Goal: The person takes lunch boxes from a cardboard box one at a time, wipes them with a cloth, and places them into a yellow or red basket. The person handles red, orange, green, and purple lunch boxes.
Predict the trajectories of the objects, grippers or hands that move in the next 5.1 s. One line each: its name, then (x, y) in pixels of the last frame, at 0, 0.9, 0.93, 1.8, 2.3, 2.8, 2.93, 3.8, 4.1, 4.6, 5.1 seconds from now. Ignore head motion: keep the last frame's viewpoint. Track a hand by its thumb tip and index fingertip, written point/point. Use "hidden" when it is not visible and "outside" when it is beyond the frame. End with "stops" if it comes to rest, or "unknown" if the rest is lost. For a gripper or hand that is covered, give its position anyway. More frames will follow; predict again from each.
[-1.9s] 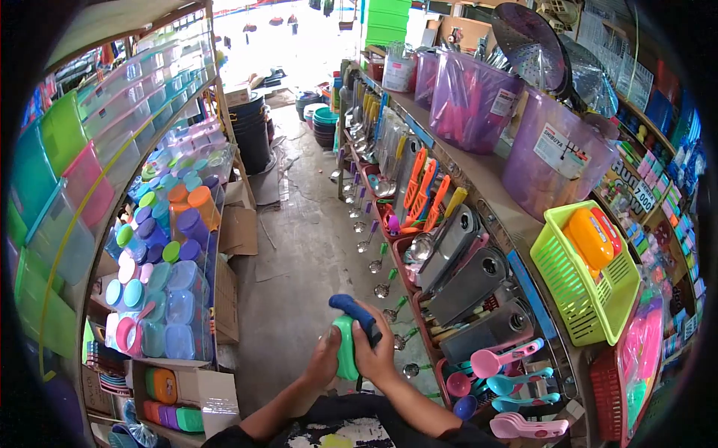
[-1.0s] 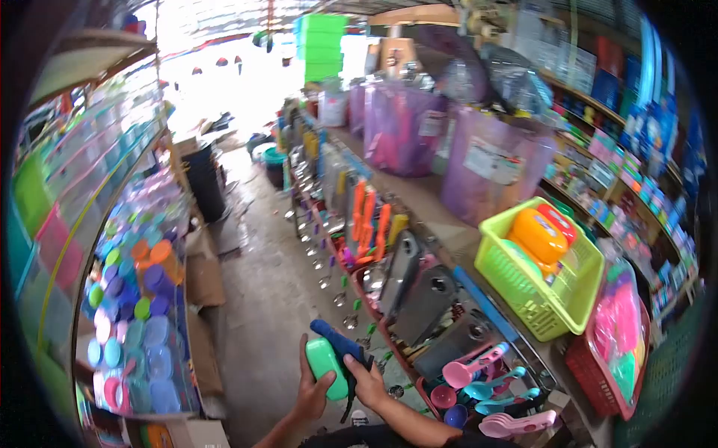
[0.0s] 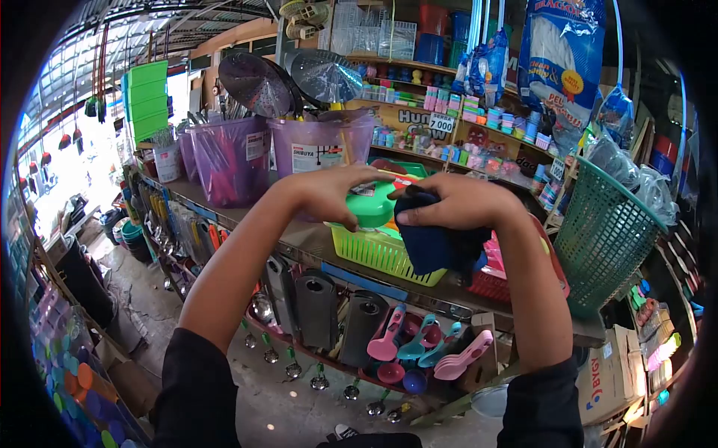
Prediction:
dark blue cloth: (435, 237) (434, 258) (433, 257) (333, 359) (254, 434) outside outside outside outside outside (179, 441)
green oval lunch box: (370, 205) (378, 219) stops
left hand: (353, 231)/(388, 179) (387, 219)/(393, 208) (388, 220)/(393, 209) (301, 303)/(302, 295) (196, 436)/(198, 432) outside outside unknown
right hand: (402, 221)/(405, 197) (405, 232)/(417, 229) (406, 231)/(418, 229) (346, 374)/(333, 319) (260, 428)/(251, 424) outside outside outside outside outside (190, 445)/(170, 440)

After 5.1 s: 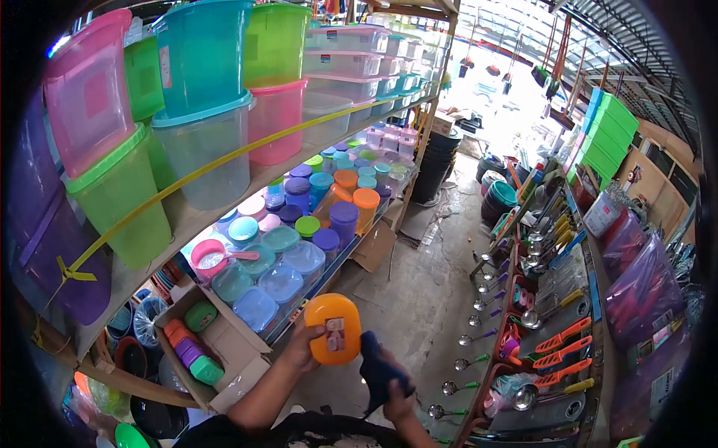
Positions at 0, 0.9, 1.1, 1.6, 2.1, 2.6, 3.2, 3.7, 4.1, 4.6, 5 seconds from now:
dark blue cloth: (380, 371) (394, 363) (380, 370) (395, 374) (422, 429) outside hidden hidden hidden hidden hidden
orange oval lunch box: (333, 329) (367, 346) (352, 353) (362, 380) (402, 386) outside hidden hidden hidden hidden hidden
left hand: (323, 328)/(336, 309) (357, 358)/(363, 333) (343, 342)/(368, 340) (360, 359)/(392, 366) (394, 355)/(412, 364) (470, 443)/(484, 430) unknown
right hand: (382, 387)/(375, 356) (369, 371)/(406, 349) (361, 392)/(375, 363) (359, 407)/(400, 364) (406, 431)/(434, 411) outside unknown

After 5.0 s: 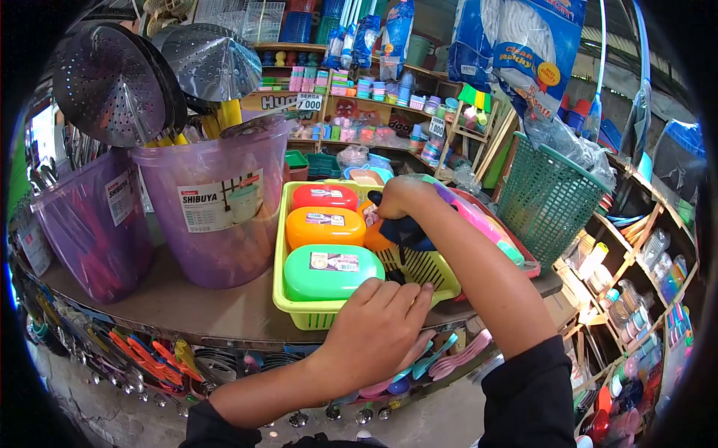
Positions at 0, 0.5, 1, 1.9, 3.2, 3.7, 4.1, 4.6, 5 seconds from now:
dark blue cloth: (405, 231) (401, 232) (435, 196) (397, 221) (395, 236) (433, 225) (450, 230) (480, 242) (496, 225)
orange oval lunch box: (375, 227) (371, 229) (388, 187) (334, 201) (368, 227) (383, 230) (395, 232) stops
plastic-wrapped pack of colorful boxes: (480, 222) (480, 222) (480, 222) (480, 222) (480, 222) (480, 222) (480, 222) (480, 222) (497, 234)
left hand: (426, 338)/(425, 293) (428, 336)/(426, 292) (412, 312)/(416, 263) (327, 231)/(324, 202) (357, 265)/(346, 245) unknown
right hand: (390, 215)/(392, 204) (369, 231)/(386, 207) (400, 184)/(420, 174) (355, 220)/(366, 189) (375, 247)/(385, 214) (375, 241)/(375, 221) (430, 225)/(432, 193) (476, 267)/(489, 205) (497, 235)/(506, 216)

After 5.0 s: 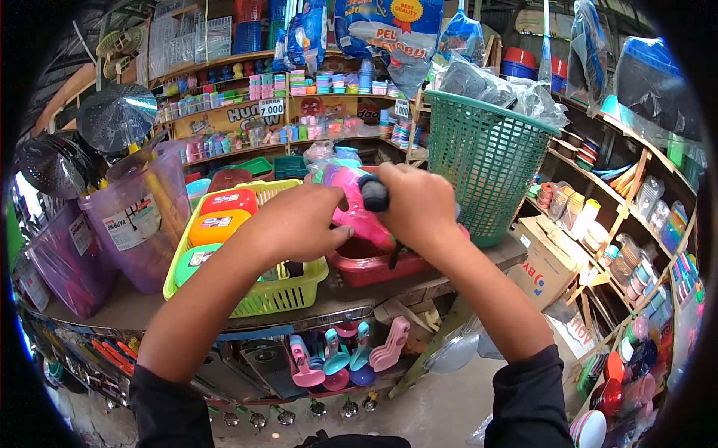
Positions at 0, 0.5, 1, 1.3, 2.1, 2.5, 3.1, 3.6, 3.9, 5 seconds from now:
dark blue cloth: (376, 196) (353, 204) (453, 184) (457, 193) (456, 184) (372, 196) (309, 218) (287, 407) (284, 425) hidden
plastic-wrapped pack of colorful boxes: (357, 207) (356, 194) (399, 170) (419, 177) (419, 183) (401, 189) stops
left hand: (344, 236)/(332, 212) (339, 193)/(334, 180) (376, 191)/(363, 166) (408, 211)/(390, 170) (392, 212)/(384, 197) (280, 237)/(284, 215) (277, 255)/(290, 235) (255, 254)/(264, 229) (235, 378)/(229, 365) unknown
right hand: (379, 208)/(386, 183) (354, 233)/(363, 161) (421, 161)/(460, 142) (436, 168)/(475, 153) (434, 190)/(464, 150) (344, 216)/(362, 164) (280, 235)/(305, 191) (261, 421)/(260, 371) (274, 443)/(260, 408) unknown

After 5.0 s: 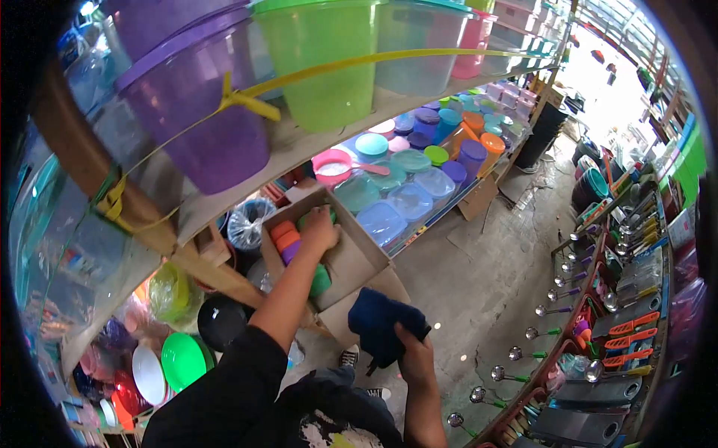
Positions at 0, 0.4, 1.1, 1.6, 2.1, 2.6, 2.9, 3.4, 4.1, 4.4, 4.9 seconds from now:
dark blue cloth: (385, 325) (405, 334) (475, 348) (514, 366) (581, 363) (564, 356) (567, 339) (578, 320) outside hidden hidden
green oval lunch box: (329, 216) (325, 217) (450, 319) (514, 334) (534, 336) (553, 326) (553, 310) (531, 317) (589, 407) hidden hidden
left hand: (338, 229)/(330, 212) (321, 226)/(316, 213) (447, 331)/(456, 305) (476, 320)/(519, 343) (533, 342)/(540, 324) (549, 334)/(564, 314) (560, 300)/(565, 309) (549, 302)/(553, 320) (615, 385)/(604, 413) unknown
right hand: (397, 328)/(396, 315) (415, 334)/(417, 325) (452, 374)/(487, 341) (466, 397)/(504, 362) (563, 376)/(587, 350) (555, 341)/(579, 341) (541, 342)/(574, 331) (550, 329)/(580, 310) (556, 441)/(610, 424) unknown

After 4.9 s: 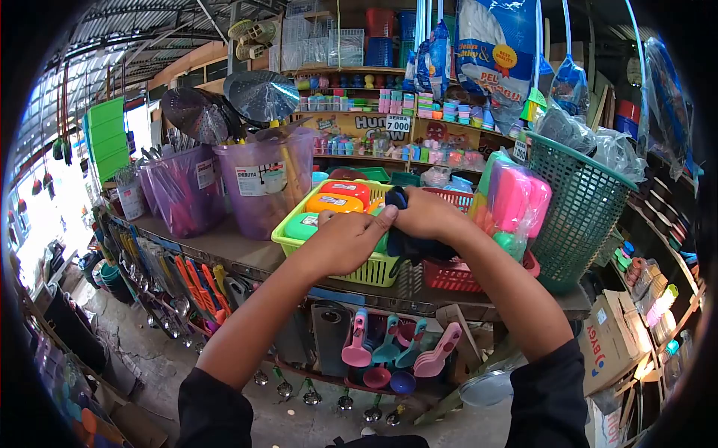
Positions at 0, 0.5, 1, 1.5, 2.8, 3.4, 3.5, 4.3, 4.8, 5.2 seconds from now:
dark blue cloth: (413, 237) (416, 235) (407, 235) (417, 238) (264, 417) outside outside outside hidden outside
left hand: (389, 214)/(374, 238) (397, 218)/(375, 239) (365, 220)/(358, 208) (372, 260)/(359, 245) (244, 408)/(246, 406) outside unknown
right hand: (386, 211)/(400, 196) (387, 232)/(396, 220) (370, 225)/(389, 215) (378, 247)/(402, 229) (276, 423)/(274, 414) outside outside outside unknown

